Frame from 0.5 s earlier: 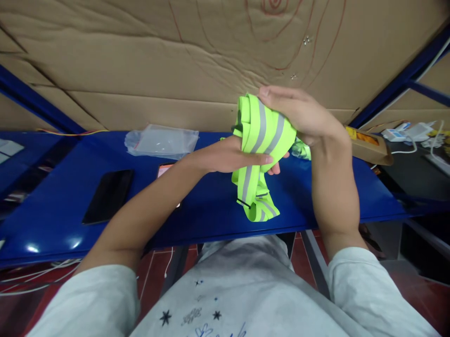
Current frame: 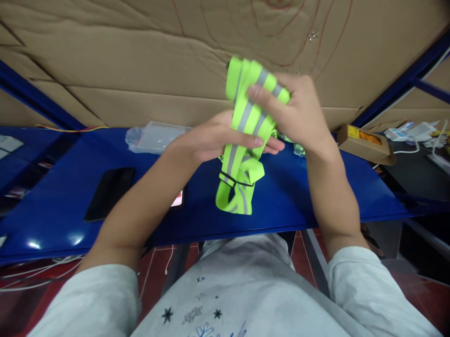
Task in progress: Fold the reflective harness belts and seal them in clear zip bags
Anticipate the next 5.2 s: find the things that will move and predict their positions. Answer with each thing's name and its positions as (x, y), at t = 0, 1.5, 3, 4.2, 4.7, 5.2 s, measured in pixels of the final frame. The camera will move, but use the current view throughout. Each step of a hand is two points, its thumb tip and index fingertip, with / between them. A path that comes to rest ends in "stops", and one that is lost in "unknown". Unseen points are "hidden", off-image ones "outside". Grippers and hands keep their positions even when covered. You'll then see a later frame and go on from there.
neon yellow reflective harness belt: (250, 126) (195, 72) (253, 159) (253, 149) (246, 130) (248, 138)
left hand: (268, 151)/(276, 138) (220, 59)/(215, 55) (264, 181)/(268, 167) (268, 148)/(266, 145) (255, 117)/(253, 121) (267, 142)/(260, 129)
right hand: (248, 85)/(267, 112) (246, 151)/(251, 152) (264, 124)/(262, 133) (285, 116)/(269, 116) (259, 138)/(269, 144) (250, 147)/(260, 147)

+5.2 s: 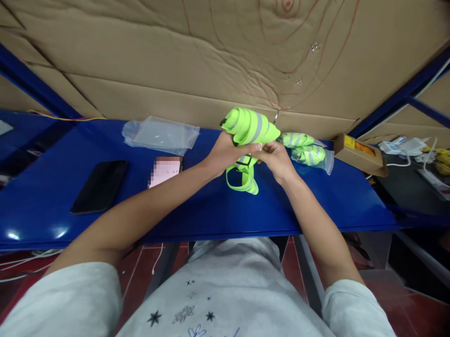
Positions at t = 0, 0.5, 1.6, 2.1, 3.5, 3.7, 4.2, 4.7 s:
neon yellow reflective harness belt: (247, 140) (258, 154) (245, 162) (269, 140) (268, 134) (274, 128) (256, 138) (247, 132)
left hand: (266, 145)/(260, 132) (271, 174)/(273, 160) (256, 176)/(261, 164) (273, 177)/(270, 171) (271, 158)/(247, 165) (271, 150)/(254, 154) (265, 141)/(260, 127) (258, 132)/(248, 119)
right hand: (248, 149)/(259, 150) (262, 135)/(265, 136) (249, 146)/(247, 137) (268, 132)/(275, 119) (278, 125)/(257, 124) (289, 118)/(257, 120) (272, 126)/(248, 132) (258, 138)/(253, 119)

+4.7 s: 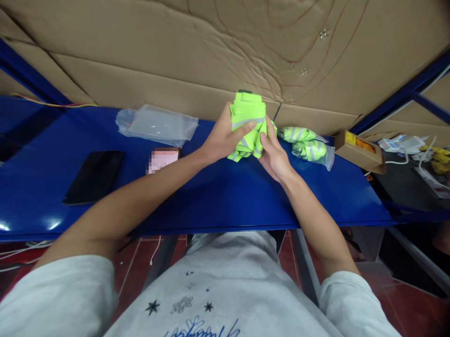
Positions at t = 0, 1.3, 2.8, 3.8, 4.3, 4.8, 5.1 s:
neon yellow reflective harness belt: (248, 124) (248, 141) (248, 153) (264, 146) (277, 131) (280, 128) (264, 139)
clear plastic zip bag: (164, 124) (199, 116) (214, 144) (228, 136) (222, 144) (227, 146) (224, 148)
left hand: (260, 123)/(249, 109) (192, 109)/(183, 109) (230, 169)/(245, 124) (239, 158)/(242, 112) (241, 155)/(247, 133) (248, 135)/(259, 133) (246, 151)/(255, 136)
right hand: (260, 130)/(254, 110) (238, 146)/(250, 133) (247, 160)/(244, 151) (261, 149)/(256, 147) (274, 139)/(268, 131) (281, 133)/(264, 132) (268, 143)/(255, 143)

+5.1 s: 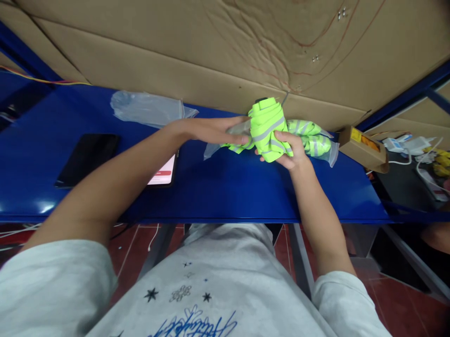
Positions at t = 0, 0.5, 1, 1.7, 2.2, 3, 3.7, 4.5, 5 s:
neon yellow reflective harness belt: (269, 129) (261, 152) (266, 150) (261, 147) (252, 137) (247, 141) (250, 143) (229, 184) (232, 176)
clear plastic zip bag: (226, 137) (221, 144) (228, 143) (228, 129) (223, 123) (221, 128) (236, 134) (228, 181) (230, 173)
left hand: (249, 141)/(259, 127) (243, 173)/(260, 126) (237, 167)/(256, 121) (253, 163)/(262, 121) (254, 157)/(260, 116) (254, 160)/(271, 120) (263, 168)/(284, 99) (238, 146)/(238, 153) (233, 132)/(234, 142)
right hand: (273, 134)/(259, 133) (265, 158)/(245, 147) (270, 156)/(255, 143) (258, 146)/(258, 143) (259, 136)/(252, 130) (245, 136)/(254, 123) (250, 143)/(241, 146) (253, 160)/(262, 165) (249, 153)/(255, 144)

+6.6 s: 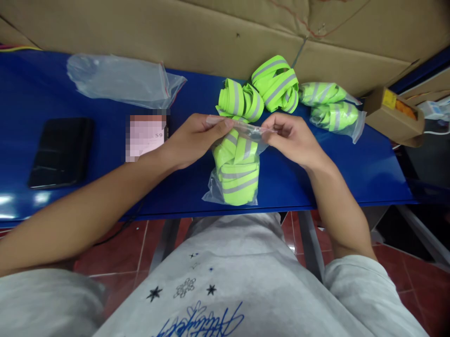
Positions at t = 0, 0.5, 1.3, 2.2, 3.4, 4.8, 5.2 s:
neon yellow reflective harness belt: (237, 168) (240, 172) (239, 181) (241, 181) (249, 189) (259, 181) (252, 7)
clear plastic zip bag: (236, 163) (238, 166) (237, 174) (239, 174) (246, 185) (256, 177) outside
left hand: (238, 121)/(241, 129) (247, 134)/(250, 134) (242, 148)/(246, 144) (246, 141)/(249, 141) (250, 146)/(243, 152) (250, 147)/(254, 139) (219, 37)/(216, 34)
right hand: (256, 136)/(264, 137) (253, 137)/(264, 139) (249, 149)/(253, 146) (250, 145)/(261, 146) (247, 156)/(256, 154) (260, 127)/(266, 138) (314, 70)/(292, 92)

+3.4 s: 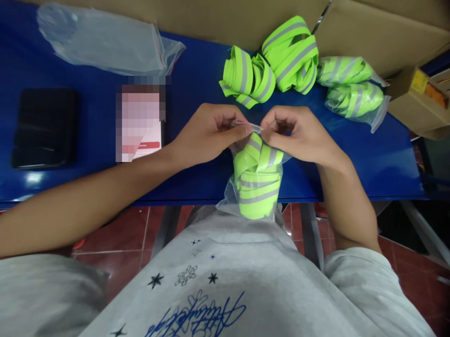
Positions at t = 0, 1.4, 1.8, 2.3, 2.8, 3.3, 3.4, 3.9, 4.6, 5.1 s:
neon yellow reflective harness belt: (257, 178) (273, 170) hidden outside stops
clear plastic zip bag: (255, 173) (270, 164) hidden hidden hidden hidden hidden hidden hidden hidden
neon yellow reflective harness belt: (247, 77) (247, 77) (247, 77) (247, 77) (268, 88) (278, 108) (269, 128) (293, 154) (294, 187) (283, 154)
left hand: (260, 129)/(250, 136) (262, 128)/(263, 122) outside (214, 72)/(228, 35) (267, 83)/(272, 72) (278, 79)/(265, 86) (277, 94)/(265, 99) (302, 48)/(285, 84) (300, 148)/(322, 130) (301, 84)/(294, 71)
right hand: (255, 141)/(266, 139) (276, 104)/(279, 120) (350, 30)/(313, 65) (268, 112)/(264, 119) (283, 98)/(283, 87) (260, 130)/(284, 68) (258, 136)/(259, 94) (301, 102)/(290, 113) unknown

